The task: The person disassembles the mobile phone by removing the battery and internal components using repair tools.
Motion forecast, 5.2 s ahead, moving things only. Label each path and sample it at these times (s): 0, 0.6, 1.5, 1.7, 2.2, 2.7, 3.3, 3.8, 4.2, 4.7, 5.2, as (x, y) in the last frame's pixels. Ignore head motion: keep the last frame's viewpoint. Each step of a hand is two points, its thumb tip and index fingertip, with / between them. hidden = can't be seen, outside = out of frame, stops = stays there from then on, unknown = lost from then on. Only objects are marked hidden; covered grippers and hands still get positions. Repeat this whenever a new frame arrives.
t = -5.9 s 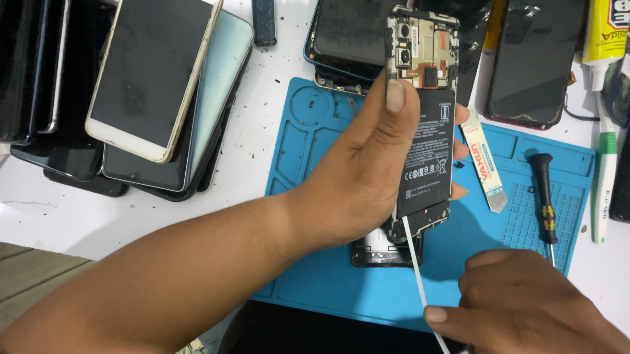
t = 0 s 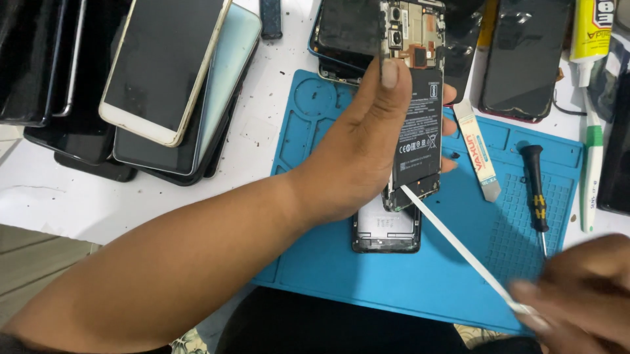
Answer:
opened phone with exposed battery: (415, 106) (427, 111) (436, 119) (437, 122) (441, 125) (440, 125) (432, 120) (423, 117) (417, 116) (407, 110) (437, 154)
curved black tweezers: hidden (471, 234) (450, 219) (481, 237) (465, 250) hidden hidden hidden hidden hidden (483, 269)
white stretchy adhesive strip: (463, 250) (420, 212) (414, 214) (416, 217) (414, 226) (413, 255) (423, 277) (429, 275) (439, 280) (534, 326) (468, 250)
left hand: (398, 75)/(443, 71) (407, 87)/(452, 69) (413, 93)/(472, 85) (417, 97)/(474, 94) (425, 107)/(478, 93) (424, 102)/(477, 109) (413, 94)/(456, 92) (406, 83)/(448, 86) (398, 85)/(442, 88) (380, 80)/(437, 91) (430, 127)/(459, 115)
right hand: (500, 286)/(559, 344) (447, 246)/(447, 200) (450, 228)/(442, 210) (442, 241)/(450, 214) (434, 250)/(429, 229) (444, 297)/(423, 286) (458, 353)/(450, 316) outside/(503, 353) outside/(520, 345) (521, 352)/(496, 279) (434, 244)/(457, 238)

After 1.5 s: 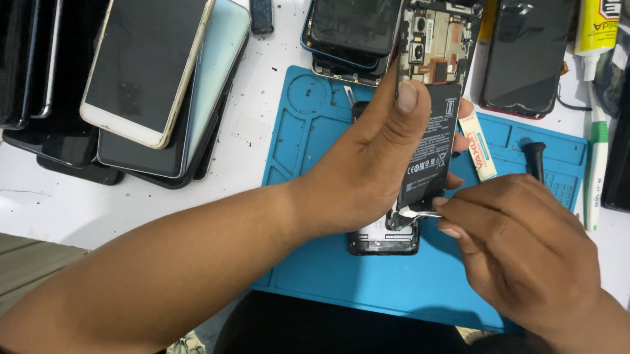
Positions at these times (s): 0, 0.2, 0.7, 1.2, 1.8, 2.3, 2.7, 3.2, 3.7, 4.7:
opened phone with exposed battery: (433, 116) (434, 119) (439, 122) (438, 122) (429, 116) (421, 114) (413, 113) (403, 107) (435, 153) (436, 148)
curved black tweezers: (449, 218) (481, 237) (464, 251) hidden hidden hidden hidden hidden (483, 268) hidden
white stretchy adhesive strip: (411, 213) (414, 216) (411, 226) (410, 256) (421, 278) (428, 274) (438, 277) (534, 324) (467, 248) (473, 308)
left hand: (409, 90)/(472, 80) (413, 93)/(474, 88) (422, 104)/(477, 88) (421, 98)/(477, 105) (409, 90)/(455, 86) (402, 79)/(446, 80) (393, 81)/(440, 82) (374, 76)/(435, 85) (427, 126)/(458, 110) (429, 129)/(456, 116)
right hand: (449, 228)/(441, 209) (441, 241)/(449, 213) (432, 251)/(427, 229) (443, 299)/(421, 288) outside/(449, 318) outside/(503, 352) outside/(519, 342) (521, 350)/(496, 277) (432, 243)/(456, 236) (437, 248)/(451, 248)

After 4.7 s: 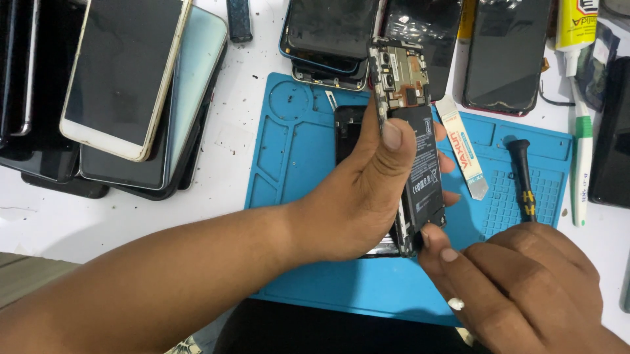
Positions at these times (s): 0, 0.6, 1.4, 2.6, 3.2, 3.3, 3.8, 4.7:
opened phone with exposed battery: (411, 146) (404, 126) (393, 121) (380, 104) (360, 88) (351, 82) (343, 78) (380, 92)
curved black tweezers: hidden (509, 212) (504, 218) (479, 213) hidden hidden hidden (507, 195)
white stretchy adhesive strip: (456, 304) (534, 205) (465, 195) (447, 208) hidden hidden hidden hidden
left hand: (396, 129)/(434, 113) (365, 94)/(459, 119) (343, 85)/(447, 110) (329, 63)/(426, 82) (299, 48)/(407, 61) (281, 37)/(396, 50) (268, 33)/(390, 39) (303, 52)/(436, 50)
right hand: (421, 245)/(432, 244) (532, 205)/(482, 193) (474, 200)/(470, 185) (465, 214)/(458, 215) (548, 146)/(576, 128) (460, 204)/(458, 179) (454, 226)/(455, 214) (494, 208)/(489, 145)

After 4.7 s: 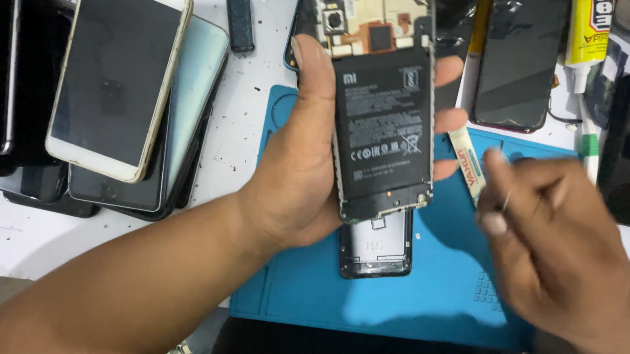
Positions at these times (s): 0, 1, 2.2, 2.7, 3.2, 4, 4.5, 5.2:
opened phone with exposed battery: (380, 96) (406, 117) (406, 117) (408, 129) (416, 133) (431, 141) (418, 145) (413, 140)
curved black tweezers: (506, 203) (476, 224) (461, 211) (489, 220) (487, 216) (482, 216) (439, 226) (471, 236)
left hand: (300, 53)/(438, 52) (373, 94)/(452, 83) (375, 96)/(446, 80) (398, 206)/(433, 87) (406, 210)/(437, 83) (407, 221)/(460, 96) (400, 217)/(448, 114) (398, 211)/(437, 103)
right hand: (492, 215)/(490, 152) (456, 231)/(467, 201) (453, 231)/(454, 203) (468, 214)/(436, 207) (459, 241)/(440, 206) (454, 246)/(440, 211) (472, 245)/(444, 229) (443, 228)/(443, 211)

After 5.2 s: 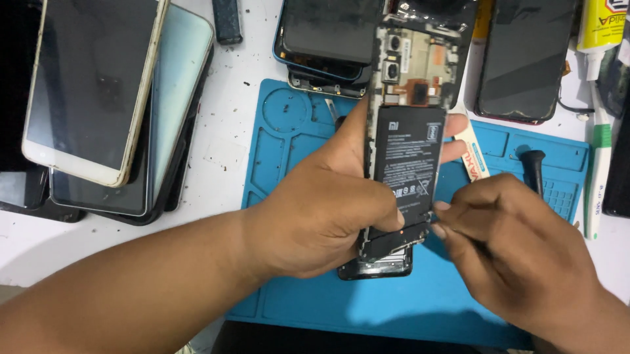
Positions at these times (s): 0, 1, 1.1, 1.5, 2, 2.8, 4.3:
opened phone with exposed battery: (409, 142) (402, 129) (404, 131) (398, 131) (416, 143) (429, 150) (407, 148)
curved black tweezers: (472, 241) (434, 226) (430, 227) (416, 224) (432, 248) (426, 253) (413, 248)
white stretchy adhesive strip: hidden (412, 221) (410, 222) (407, 219) (415, 242) (411, 245) (403, 243)
left hand: (393, 218)/(435, 101) (372, 204)/(417, 60) (371, 200)/(411, 56) (379, 196)/(402, 55) (382, 213)/(431, 76) (402, 213)/(422, 65) (391, 135)/(400, 43)
right hand: (443, 232)/(442, 215) (442, 243)/(437, 231) (442, 244)/(438, 230) (457, 223)/(424, 215) (442, 262)/(441, 243) (433, 261)/(435, 248) (419, 259)/(421, 243)

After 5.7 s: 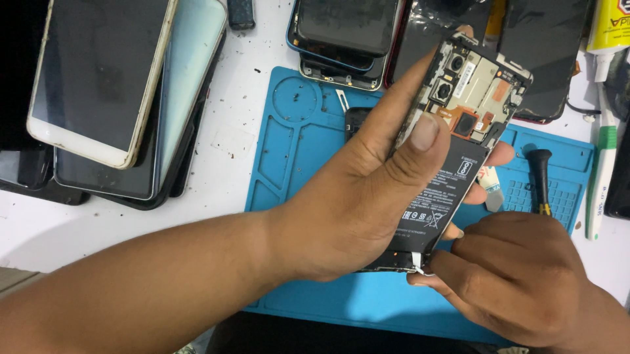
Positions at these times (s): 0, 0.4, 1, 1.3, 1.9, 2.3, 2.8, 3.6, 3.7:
opened phone with exposed battery: (445, 159) (445, 161) (441, 159) (442, 159) (439, 155) (437, 153) (433, 148) (427, 136) (426, 133)
curved black tweezers: (426, 274) (426, 278) (426, 286) (426, 292) (426, 306) (426, 317) (424, 331) (420, 347) (420, 348)
white stretchy adhesive strip: (416, 262) (416, 263) (413, 267) (413, 269) (413, 276) (413, 281) (411, 286) stops
left hand: (432, 130)/(459, 49) (432, 128)/(471, 47) (435, 122)/(469, 50) (434, 118)/(469, 52) (431, 116)/(465, 49) (430, 115)/(461, 45) (424, 107)/(460, 38) (416, 94)/(445, 23) (414, 90)/(443, 23)
right hand: (413, 284)/(432, 265) (414, 287)/(432, 268) (412, 297)/(425, 276) (411, 298)/(429, 280) (411, 315)/(423, 289) (407, 312)/(429, 300) (408, 335)/(424, 313) (408, 329)/(445, 328) (409, 340)/(429, 324)

